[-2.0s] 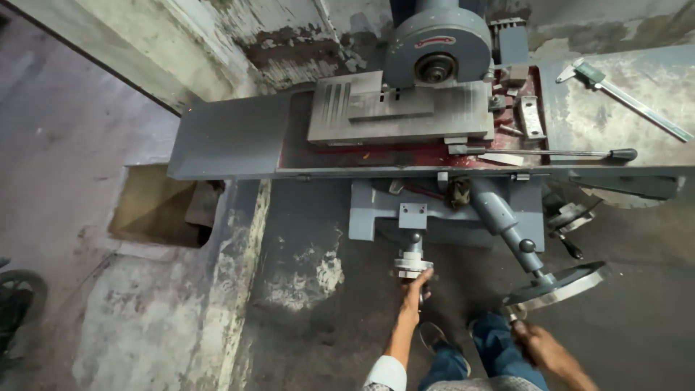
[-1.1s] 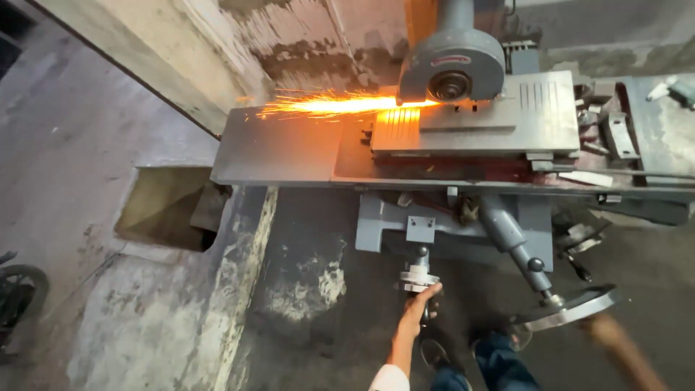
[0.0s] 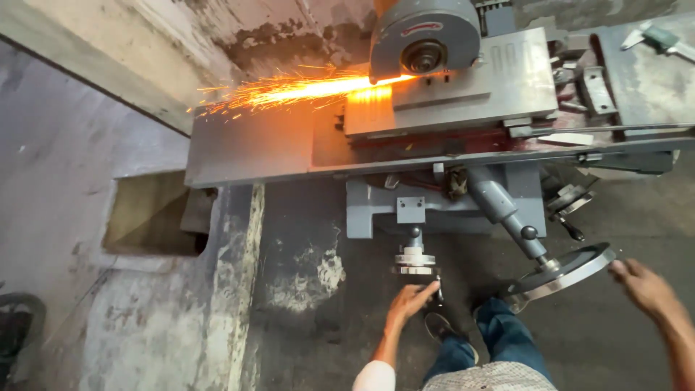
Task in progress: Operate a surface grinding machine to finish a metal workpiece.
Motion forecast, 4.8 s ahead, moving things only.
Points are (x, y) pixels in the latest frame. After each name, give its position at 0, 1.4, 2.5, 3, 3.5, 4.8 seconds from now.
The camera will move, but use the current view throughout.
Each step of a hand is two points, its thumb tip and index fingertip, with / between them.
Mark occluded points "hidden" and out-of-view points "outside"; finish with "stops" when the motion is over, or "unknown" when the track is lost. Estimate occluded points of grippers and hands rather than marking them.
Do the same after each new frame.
left hand: (437, 285)/(431, 295) (434, 278)/(422, 266) (415, 274)/(398, 273) (378, 274)/(377, 268) (392, 259)/(406, 271) (408, 265)/(399, 256)
right hand: (617, 263)/(615, 270) (552, 297)/(553, 289) (603, 281)/(598, 299) (620, 262)/(622, 273) (603, 270)/(609, 266) (607, 258)/(609, 264)

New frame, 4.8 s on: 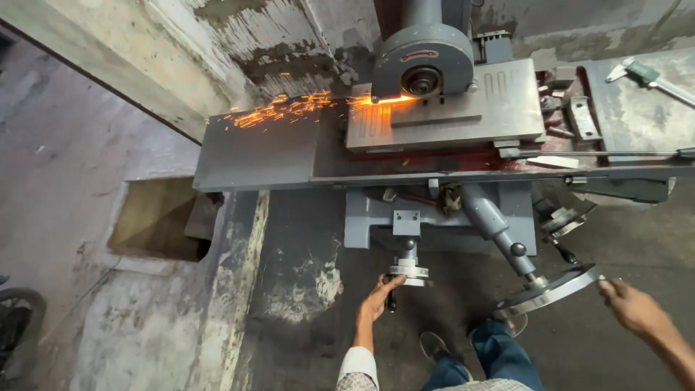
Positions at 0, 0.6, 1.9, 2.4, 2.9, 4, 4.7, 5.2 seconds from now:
large chrome handwheel with black handle: (547, 292) (541, 289) (553, 290) (550, 290) (558, 289) (551, 291) (559, 289) (567, 288)
left hand: (401, 279)/(394, 269) (414, 279)/(387, 269) (408, 285)/(396, 271) (424, 282)/(385, 270) (394, 272)/(376, 275) (415, 277)/(412, 287) (405, 273)/(428, 281) (444, 279)/(438, 277)
right hand: (601, 282)/(603, 288) (605, 282)/(595, 301) (598, 299)/(599, 314) (575, 311)/(577, 332) (555, 324)/(551, 327) (519, 321)/(520, 329) (583, 290)/(588, 298) (547, 322)/(543, 331)

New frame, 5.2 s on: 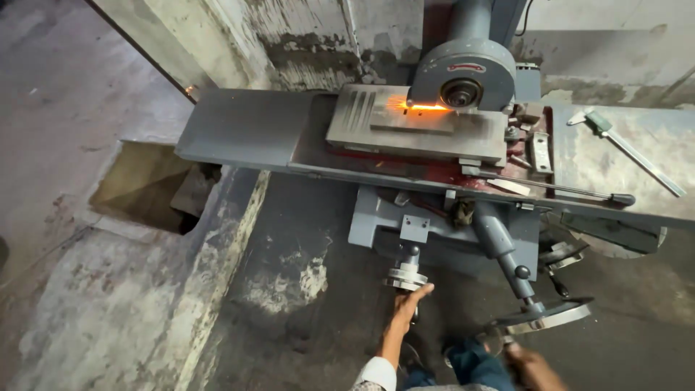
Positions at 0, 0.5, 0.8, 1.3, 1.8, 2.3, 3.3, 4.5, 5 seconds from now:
large chrome handwheel with black handle: (543, 317) (534, 321) (532, 317) (526, 314) (539, 319) stops
left hand: (429, 289)/(423, 287) (423, 290)/(415, 283) (420, 288)/(414, 282) (427, 286)/(410, 285) (426, 299)/(419, 297) (428, 305)/(419, 296) (428, 303)/(422, 297) (378, 272)/(381, 283) (383, 276)/(385, 285)
right hand: (519, 347)/(514, 355) (584, 329)/(583, 342) (549, 320)/(552, 328) (576, 325)/(561, 343) (573, 323)/(573, 328) (578, 326)/(581, 333) (537, 346)/(533, 364) (573, 325)/(573, 329) (575, 326)/(577, 330)

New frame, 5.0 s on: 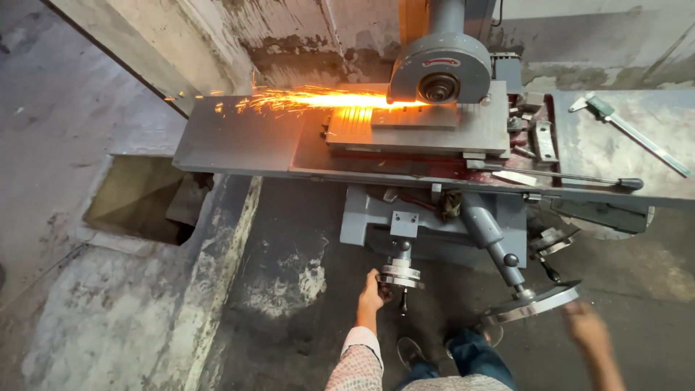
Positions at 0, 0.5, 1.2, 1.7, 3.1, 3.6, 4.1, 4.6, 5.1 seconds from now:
left hand: (378, 268)/(380, 277) (379, 265)/(383, 271) (386, 273)/(392, 280) (397, 277)/(385, 269) (416, 279)/(381, 265) (417, 277)/(378, 264) (391, 269)/(388, 269) (411, 272)/(374, 262) (382, 264)/(386, 283)
right hand: (566, 306)/(568, 310) (515, 332)/(507, 345) (581, 307)/(588, 313) (586, 309)/(573, 329) (510, 332)/(508, 346) (552, 312)/(561, 316) (549, 311)/(552, 313) (594, 303)/(579, 321) (566, 309)/(568, 314)

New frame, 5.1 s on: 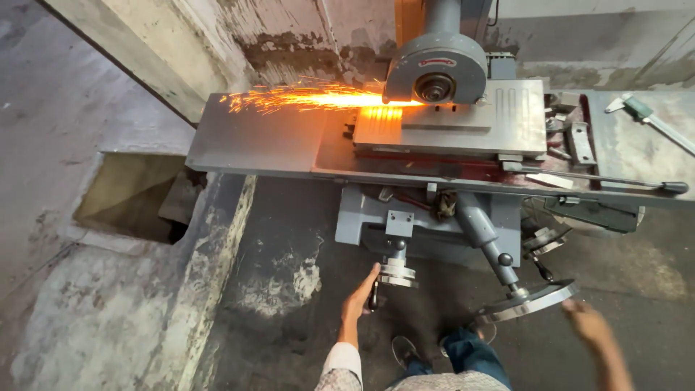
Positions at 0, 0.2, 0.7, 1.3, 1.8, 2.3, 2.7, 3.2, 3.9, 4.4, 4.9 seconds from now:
left hand: (377, 266)/(381, 285) (386, 269)/(399, 287) (400, 280)/(395, 290) (396, 272)/(404, 287) (389, 269)/(409, 283) (413, 278)/(406, 269) (417, 281)/(412, 276) (421, 280)/(416, 277) (425, 280)/(405, 278) (416, 291)/(410, 284) (413, 290)/(401, 283)
right hand: (558, 308)/(560, 313) (532, 341)/(528, 343) (537, 331)/(533, 349) (534, 315)/(541, 319) (527, 318)/(532, 324) (584, 312)/(570, 326) (543, 307)/(548, 312) (545, 317)/(548, 313) (567, 311)/(567, 325) (576, 309)/(573, 324) (567, 308)/(555, 329)

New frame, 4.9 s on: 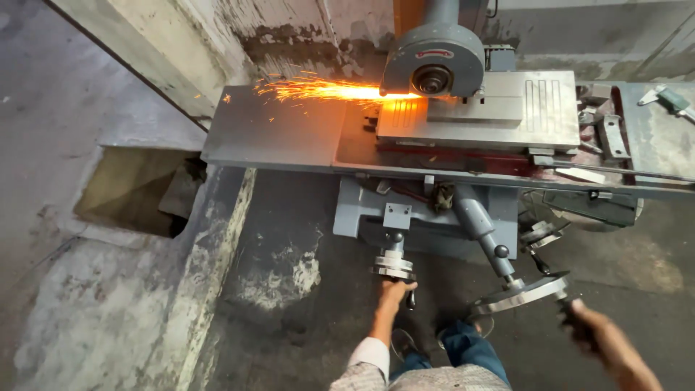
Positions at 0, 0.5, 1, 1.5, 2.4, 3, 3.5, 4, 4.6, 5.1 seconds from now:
left hand: (414, 282)/(402, 275) (419, 286)/(403, 276) (420, 287)/(412, 280) (417, 285)/(399, 271) (373, 266)/(380, 281) (375, 262)/(379, 267) (382, 268)/(388, 274) (383, 266)/(386, 268) (405, 273)/(379, 259) (404, 272)/(374, 258)
right hand: (568, 301)/(556, 321) (510, 321)/(505, 325) (511, 322)/(510, 327) (493, 331)/(491, 341) (562, 303)/(564, 308) (582, 308)/(570, 327) (575, 299)/(575, 307) (573, 297)/(572, 309) (573, 302)/(576, 317) (578, 299)/(573, 310)

